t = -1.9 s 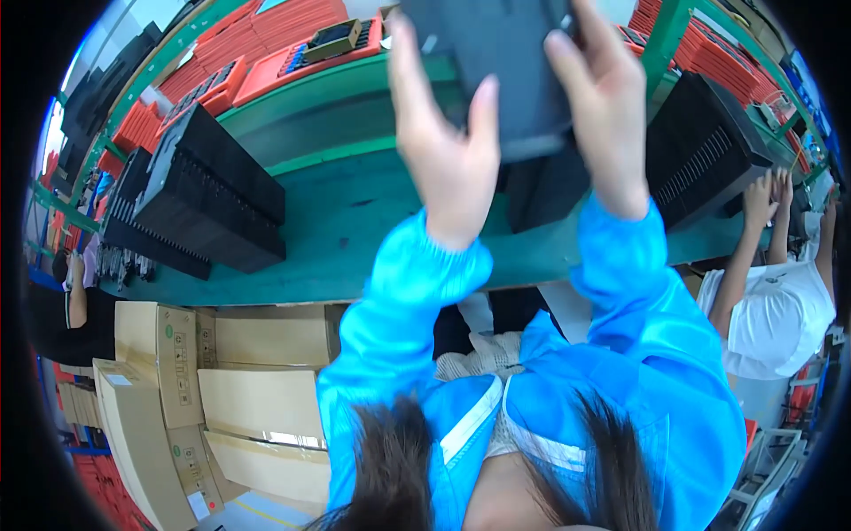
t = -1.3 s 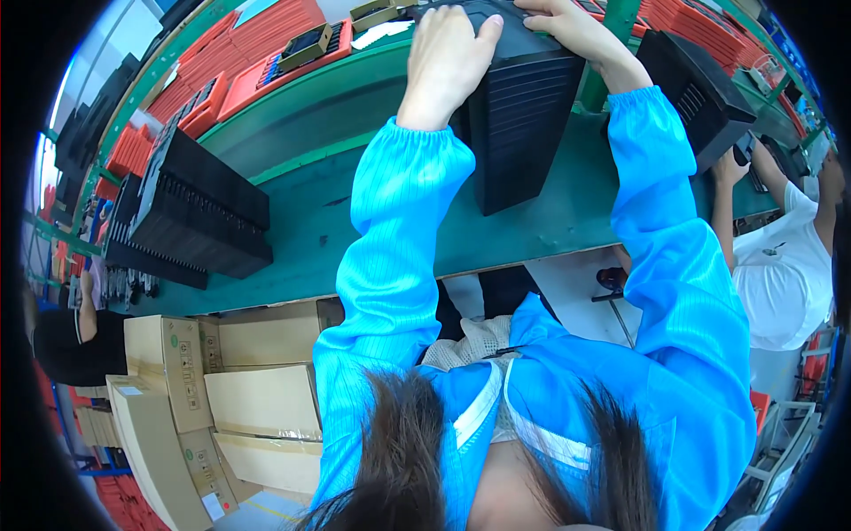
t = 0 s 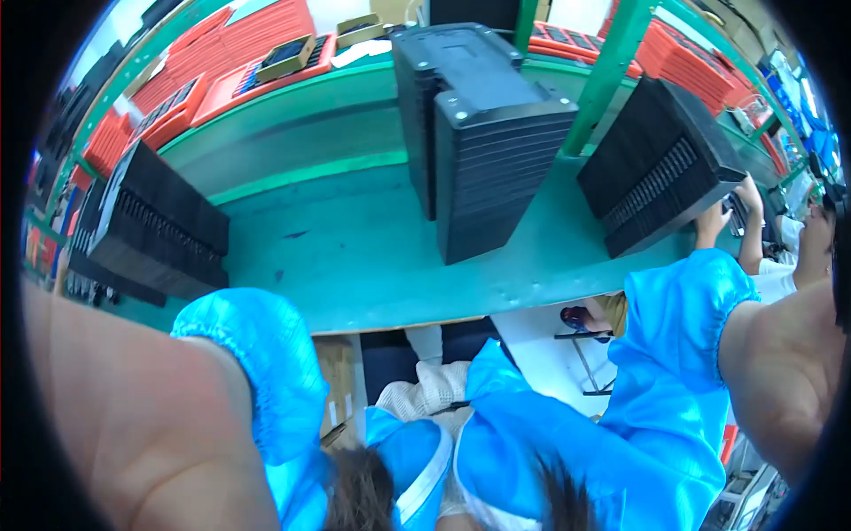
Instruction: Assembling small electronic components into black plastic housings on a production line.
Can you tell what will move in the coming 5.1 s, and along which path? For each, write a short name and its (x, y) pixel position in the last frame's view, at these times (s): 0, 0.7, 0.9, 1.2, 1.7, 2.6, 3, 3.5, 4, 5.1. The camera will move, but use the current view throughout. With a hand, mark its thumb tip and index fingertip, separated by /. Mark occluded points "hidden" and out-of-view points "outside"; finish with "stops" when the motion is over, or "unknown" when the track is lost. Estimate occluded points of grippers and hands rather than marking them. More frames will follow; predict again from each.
black plastic housing plate: (476, 69) (461, 80) (472, 87) (526, 74) (560, 64) hidden hidden (583, 61) stops
stack of black housings: (485, 157) (458, 140) (470, 136) (505, 136) (557, 113) (558, 127) stops
stack of black housings: (160, 223) (160, 223) (160, 223) (160, 223) (160, 223) (160, 223) (171, 215) (168, 231) (170, 246) (214, 209)
left hand: (101, 349)/(71, 248) (360, 74)/(378, 73) (385, 85)/(408, 89) (425, 124)/(434, 107) (535, 146)/(484, 89) (134, 263)/(127, 257) (151, 228)/(162, 214) (162, 257)/(174, 239) (145, 240)/(155, 229) (168, 255)/(176, 240)

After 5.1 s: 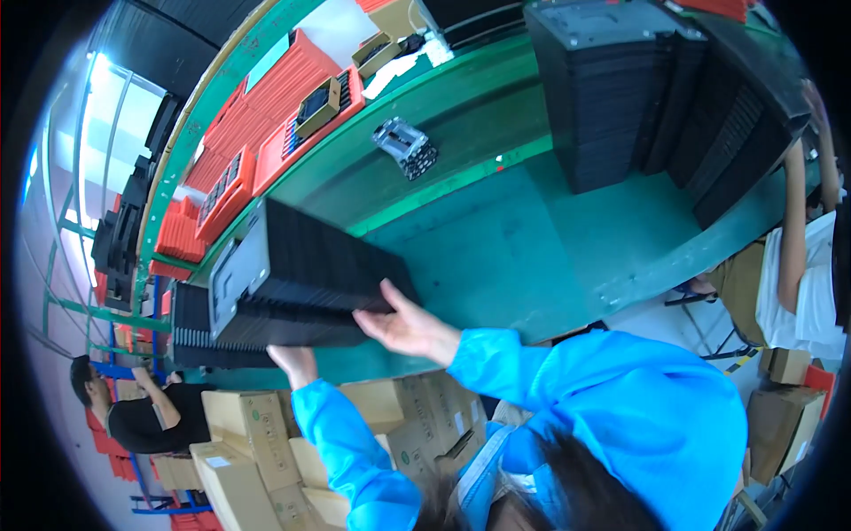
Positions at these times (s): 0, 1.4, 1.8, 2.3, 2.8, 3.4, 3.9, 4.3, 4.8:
stack of black housings: (303, 279) (452, 136) (479, 136) (478, 135) (467, 140) stops
stack of black housings: (199, 335) (199, 335) (199, 335) (199, 335) (199, 335) (233, 307) (237, 313) (231, 328) (244, 344)
left hand: (273, 329)/(277, 313) (398, 179)/(410, 163) (432, 192)/(402, 153) (480, 190)/(414, 154) (250, 291)/(226, 284) (217, 363)/(223, 344) (228, 363)/(238, 351) (231, 372)/(243, 357) (247, 361)/(255, 356)
right hand: (385, 283)/(361, 307) (569, 180)/(535, 182) (581, 171)/(544, 178) (578, 170)/(546, 183) (482, 230)/(488, 237) (384, 312)/(385, 313) (346, 312)/(346, 311) (254, 337)/(249, 316) (247, 339)/(252, 313)

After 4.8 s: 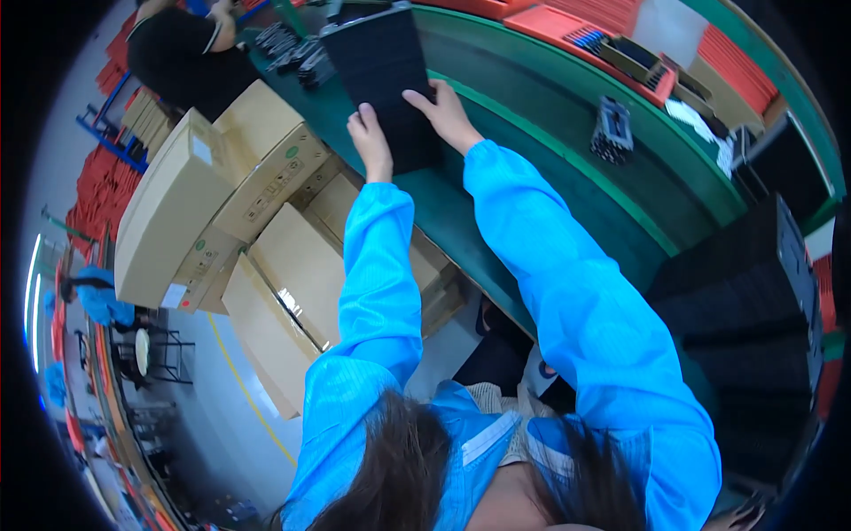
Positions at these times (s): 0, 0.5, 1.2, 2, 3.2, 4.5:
stack of black housings: (386, 86) (404, 93) (477, 147) (547, 211) (553, 234) (553, 234)
metal-framed glossy component: hidden hidden (476, 38) (581, 108) (662, 167) (636, 275)
black plastic housing plate: hidden hidden hidden (555, 134) (579, 146) (579, 146)
left hand: (368, 100)/(372, 105) (374, 123)/(384, 124) (429, 186)/(435, 164) (468, 223)/(461, 179) (509, 160)/(493, 103) (489, 161)/(477, 92)
right hand: (408, 90)/(432, 78) (426, 112)/(454, 98) (498, 194)/(532, 171) (703, 183)/(669, 168) outside/(572, 11) (655, 262)/(642, 261)

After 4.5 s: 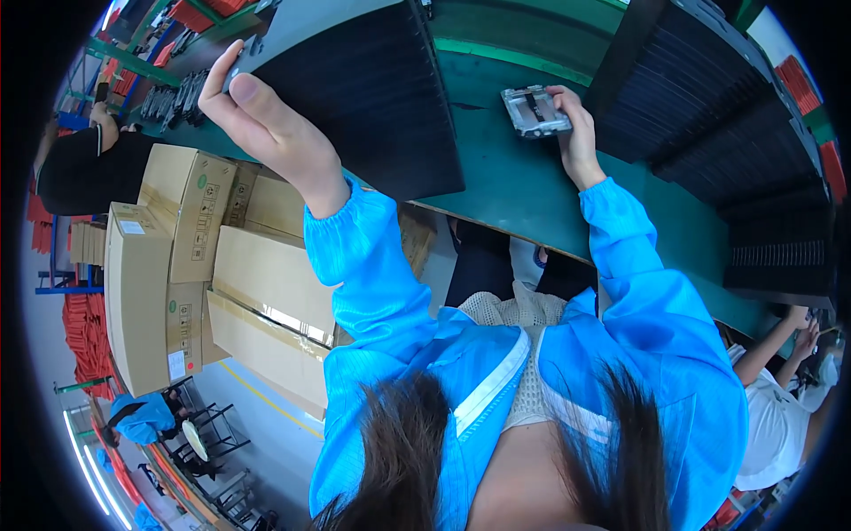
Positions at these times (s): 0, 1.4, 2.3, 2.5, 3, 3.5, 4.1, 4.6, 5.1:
black plastic housing plate: (312, 20) (175, 25) (125, 183) (257, 121) (279, 160) stops
metal-framed glossy component: hidden (342, 7) (342, 7) (342, 7) (342, 6) (348, 8) outside (546, 67) (556, 94)
left hand: (230, 86)/(239, 49) (306, 64)/(296, 49) (227, 79)/(194, 83) (276, 102)/(250, 103) (317, 121)/(283, 130) (269, 43)/(278, 45) (266, 46)/(276, 47) (244, 61)/(265, 54) (238, 63)/(262, 53)
right hand: (564, 97)/(550, 103) (199, 46)/(218, 6) (170, 101)/(172, 81) (168, 53)/(151, 20) (286, 17)/(263, 15) (257, 21)/(284, 15) unknown

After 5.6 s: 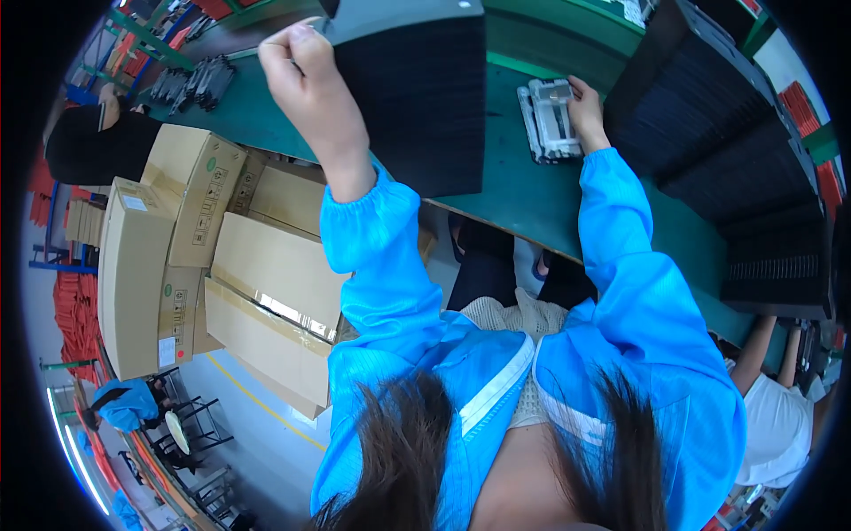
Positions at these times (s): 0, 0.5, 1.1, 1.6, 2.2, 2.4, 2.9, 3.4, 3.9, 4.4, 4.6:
black plastic housing plate: (399, 13) (399, 13) outside (196, 67) (253, 70) (329, 93) (296, 144) stops
metal-framed glossy component: hidden hidden outside outside outside outside outside (411, 15) outside hidden hidden
left hand: (301, 26)/(316, 26) (356, 61)/(343, 44) (378, 59)/(351, 36) (222, 73)/(273, 18) (251, 103)/(266, 83) (303, 105)/(317, 97) (315, 81)/(304, 74) (388, 59)/(342, 33) (373, 58)/(333, 35) (357, 57)/(329, 32) (361, 55)/(327, 35)
right hand: (566, 100)/(568, 80) (375, 20)/outside outside (234, 70)/(236, 48) outside (623, 27)/outside (552, 8)/outside (342, 9)/(347, 11) outside outside outside

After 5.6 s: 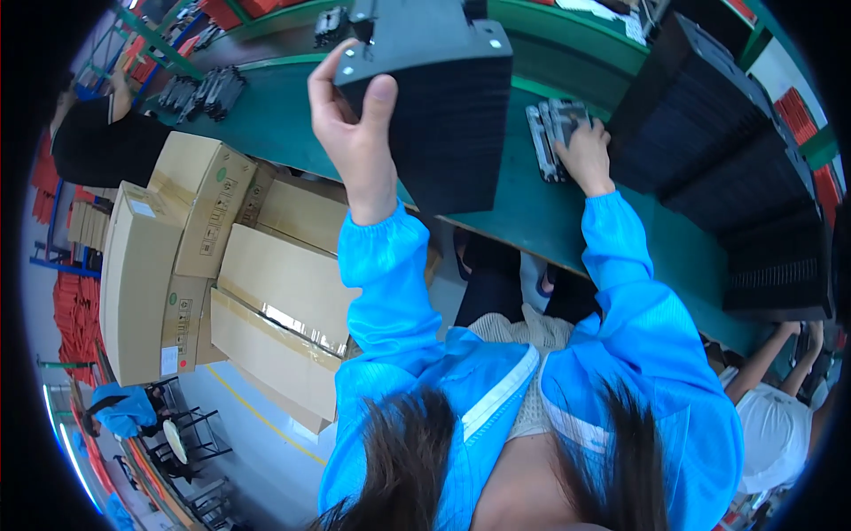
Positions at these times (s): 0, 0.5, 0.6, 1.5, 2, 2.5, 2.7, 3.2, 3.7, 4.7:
metal-framed glossy component: (569, 127) (559, 145) stops
black plastic housing plate: (423, 33) (423, 33) (407, 7) (321, 42) (296, 72) (372, 96) (381, 107) (330, 148) (330, 148) hidden
metal-framed glossy component: hidden hidden hidden (428, 16) (428, 16) (428, 16) (428, 16) (439, 35) (444, 20) (560, 118)
left hand: (385, 71)/(344, 46) (406, 86)/(368, 59) (406, 85)/(374, 59) (251, 110)/(286, 73) (247, 121)/(247, 91) (333, 107)/(335, 98) (347, 108)/(335, 102) (398, 75)/(380, 53) (404, 80)/(374, 60) (384, 83)/(362, 58)
right hand: (558, 141)/(582, 129) (405, 64)/(377, 9) (364, 78)/(342, 32) (283, 120)/(259, 79) outside (608, 27)/outside (602, 29)/outside (384, 40)/(367, 31) outside/(381, 1) (557, 78)/(555, 91)

